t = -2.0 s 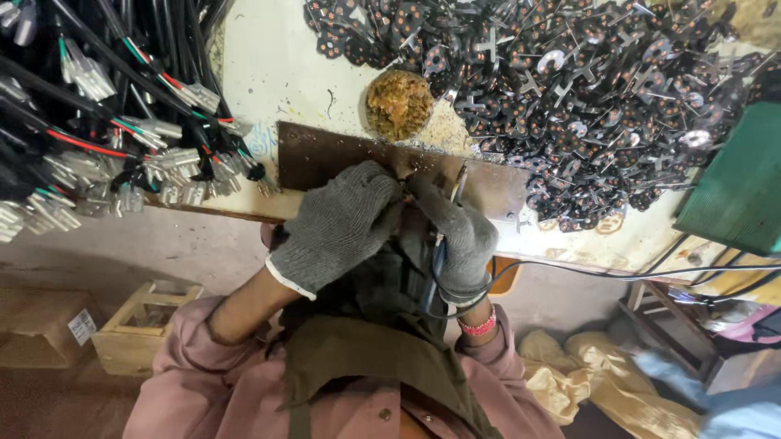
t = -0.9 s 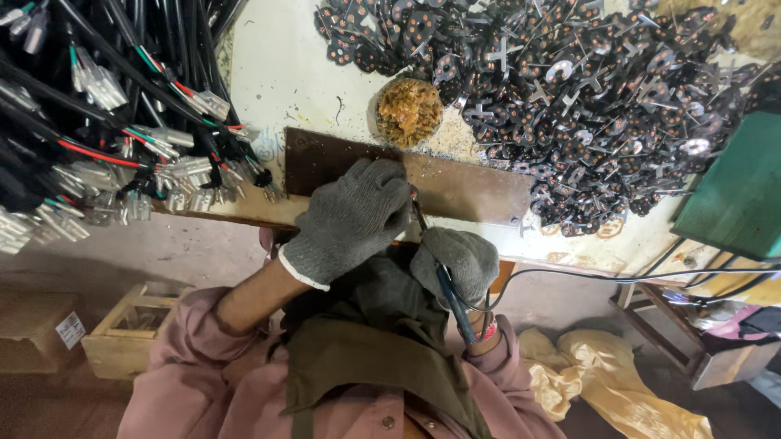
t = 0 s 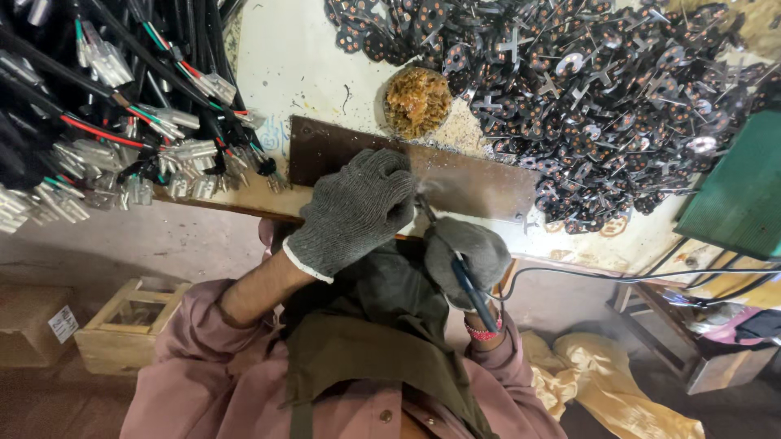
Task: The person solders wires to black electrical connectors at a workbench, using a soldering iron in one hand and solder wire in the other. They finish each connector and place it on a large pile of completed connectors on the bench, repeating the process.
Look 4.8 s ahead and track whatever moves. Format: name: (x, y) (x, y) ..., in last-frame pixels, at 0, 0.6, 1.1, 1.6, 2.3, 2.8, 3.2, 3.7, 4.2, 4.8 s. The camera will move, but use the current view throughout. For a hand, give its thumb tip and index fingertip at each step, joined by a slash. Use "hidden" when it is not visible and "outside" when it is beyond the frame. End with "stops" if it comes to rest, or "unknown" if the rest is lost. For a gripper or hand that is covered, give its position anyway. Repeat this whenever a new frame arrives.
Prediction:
blue-handled soldering iron: (458, 266) (452, 268) (452, 266) (470, 263) (490, 242) (489, 226) (434, 232) (497, 274) (478, 237) (521, 218)
round black connector: (417, 189) (416, 189) (417, 189) (420, 185) (386, 175) (388, 174) (390, 174) (426, 188) (412, 194) hidden
left hand: (407, 201)/(403, 187) (408, 207)/(406, 192) (408, 203)/(404, 194) (410, 197)/(406, 186) (376, 188)/(372, 180) (378, 175)/(365, 178) (379, 177)/(367, 179) (411, 202)/(406, 192) (376, 223)/(369, 185) (512, 279)/(511, 250)
right hand: (429, 241)/(441, 236) (428, 243)/(440, 237) (429, 246)/(441, 238) (445, 239)/(459, 233) (470, 198)/(477, 192) (465, 182)/(494, 163) (443, 206)/(450, 182) (481, 262)/(463, 262) (444, 204)/(465, 199) (503, 190)/(517, 195)

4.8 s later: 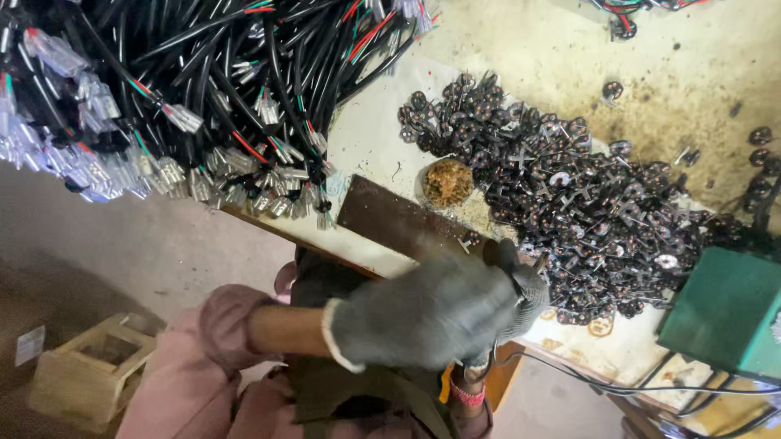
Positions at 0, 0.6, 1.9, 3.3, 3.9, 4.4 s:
blue-handled soldering iron: (519, 299) (499, 297) (431, 352) (496, 327) (475, 323) (458, 327)
black cable with red and green wires: hidden (257, 84) (348, 248) (388, 266) (412, 276) (399, 277)
left hand: (505, 326)/(507, 302) (258, 139)/(241, 104) (332, 163)/(355, 169) (406, 270)/(406, 261) (405, 294)/(422, 277) (406, 284)/(411, 271)
right hand: (505, 272)/(516, 278) (485, 273)/(501, 270) (452, 318)/(416, 307) (480, 304)/(496, 296) (432, 291)/(474, 283) (418, 306)/(452, 281)

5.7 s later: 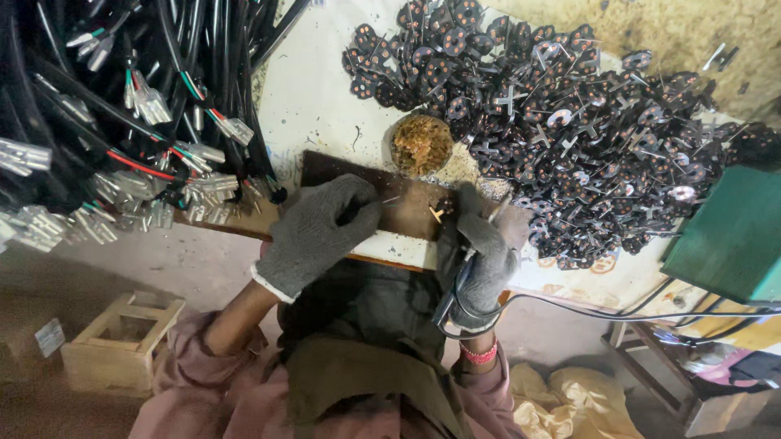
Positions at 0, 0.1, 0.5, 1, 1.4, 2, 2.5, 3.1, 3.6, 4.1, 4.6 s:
blue-handled soldering iron: (469, 259) (460, 259) (461, 292) (440, 294) (435, 291) (443, 288) (456, 281) (444, 283) (531, 335) (468, 293) (449, 290)
round black connector: (443, 209) (425, 206) (411, 208) (411, 210) (413, 208) (413, 206) (410, 211) (408, 209) (396, 214) (413, 217) (413, 219)
black cable with red and green wires: (354, 210) (358, 215) (285, 248) (285, 247) (290, 238) (288, 238) (291, 239) (289, 238) (277, 239) (292, 233) (292, 236)
left hand: (377, 211)/(369, 202) (382, 215)/(373, 204) (397, 226)/(392, 218) (400, 230)/(395, 221) (403, 235)/(397, 221) (406, 235)/(402, 220) (404, 240)/(402, 230) (402, 233)/(398, 225) (389, 233)/(392, 220) (403, 231)/(398, 226) (405, 236)/(397, 230)
right hand: (449, 223)/(463, 222) (433, 221)/(449, 212) (446, 269)/(447, 255) (419, 273)/(432, 262) (415, 270)/(428, 263) (422, 266)/(436, 258) (426, 263)/(441, 255) (420, 274)/(433, 261) (512, 298)/(507, 285) (460, 272)/(455, 251) (444, 279)/(447, 261)

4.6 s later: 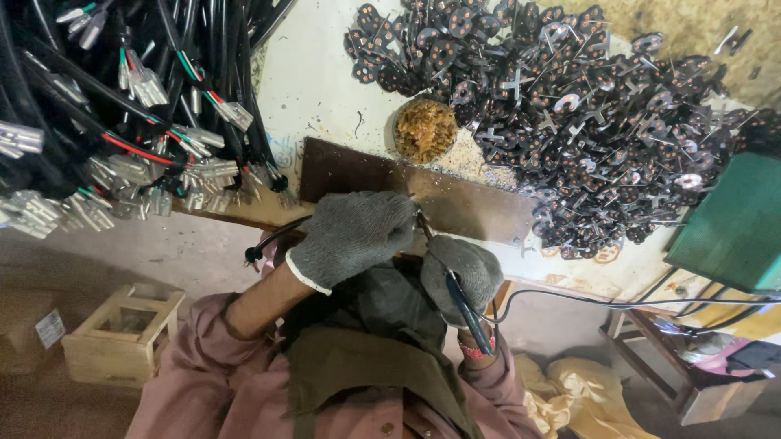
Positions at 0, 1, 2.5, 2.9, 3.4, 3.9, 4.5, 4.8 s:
blue-handled soldering iron: (450, 280) (482, 258) (480, 258) (480, 262) (472, 262) (471, 262) (451, 257) (450, 256)
round black connector: (415, 209) (418, 213) (418, 204) (419, 203) (413, 193) (362, 95) (412, 201) (416, 207)
black cable with red and green wires: (293, 226) (296, 223) (383, 239) (380, 236) (381, 228) (367, 159) (408, 226) (401, 234)
left hand: (406, 226)/(398, 219) (410, 226)/(401, 220) (401, 241)/(403, 232) (408, 242)/(408, 237) (398, 224)/(393, 215) (380, 161)/(374, 149) (397, 230)/(404, 213) (402, 218)/(401, 208)
right hand: (445, 269)/(449, 251) (456, 222)/(461, 217) (434, 243)/(477, 213) (429, 244)/(471, 221) (429, 238)/(465, 222) (441, 230)/(470, 229) (419, 226)/(435, 212) (414, 231)/(440, 214)

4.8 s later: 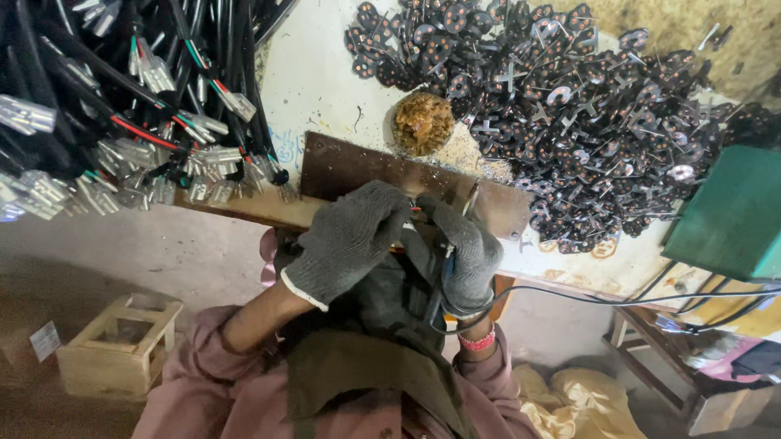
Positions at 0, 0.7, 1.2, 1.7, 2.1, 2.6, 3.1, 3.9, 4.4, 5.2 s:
blue-handled soldering iron: (449, 254) (457, 246) (446, 284) (452, 281) (454, 276) (450, 284) (453, 282) (450, 286) (490, 264) (489, 217)
round black connector: (415, 205) (416, 207) (415, 207) (414, 208) (416, 203) (416, 205) (415, 207) (414, 211) (391, 193) (391, 187)
black cable with red and green wires: (400, 232) (293, 242) (290, 242) (292, 243) (293, 241) (292, 245) (294, 246) (292, 246) (273, 239) (272, 235)
left hand: (401, 216)/(400, 206) (406, 211)/(401, 203) (407, 215)/(400, 208) (407, 224)/(400, 216) (408, 210)/(398, 210) (408, 223)/(401, 213) (405, 224)/(403, 215) (406, 228)/(399, 221) (378, 206)/(374, 200) (381, 194)/(373, 198)
right hand: (414, 230)/(438, 211) (424, 234)/(442, 215) (432, 276)/(441, 255) (431, 270)/(443, 251) (433, 269)/(445, 250) (429, 270)/(441, 256) (428, 266)/(436, 263) (424, 269)/(442, 259) (458, 237)/(477, 224) (469, 175)/(483, 166)

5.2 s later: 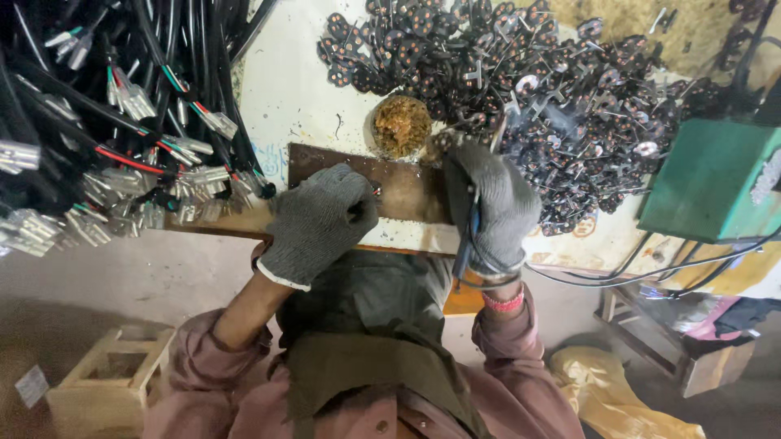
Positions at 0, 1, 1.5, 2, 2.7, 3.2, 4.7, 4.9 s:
blue-handled soldering iron: (473, 207) (474, 232) (412, 245) (472, 266) (483, 239) (477, 233) (459, 253) (458, 260)
round black connector: (376, 188) (378, 190) (376, 190) (411, 208) (542, 103) hidden hidden hidden
black cable with red and green wires: (264, 248) (265, 247) (263, 247) (291, 254) (511, 126) hidden hidden hidden
round black connector: (444, 143) (450, 164) (437, 194) (433, 180) stops
left hand: (367, 196)/(359, 200) (369, 201)/(361, 197) (367, 201)/(357, 199) (401, 224)/(397, 214) (509, 119)/(486, 94) (192, 91)/(156, 97) (387, 250)/(387, 231) (383, 239)/(382, 223)
right hand: (451, 169)/(463, 159) (443, 200)/(450, 188) (413, 224)/(406, 204) (446, 234)/(442, 232) (469, 212)/(486, 208) (455, 208)/(471, 204) (412, 246)/(447, 223) (408, 239)/(441, 225)

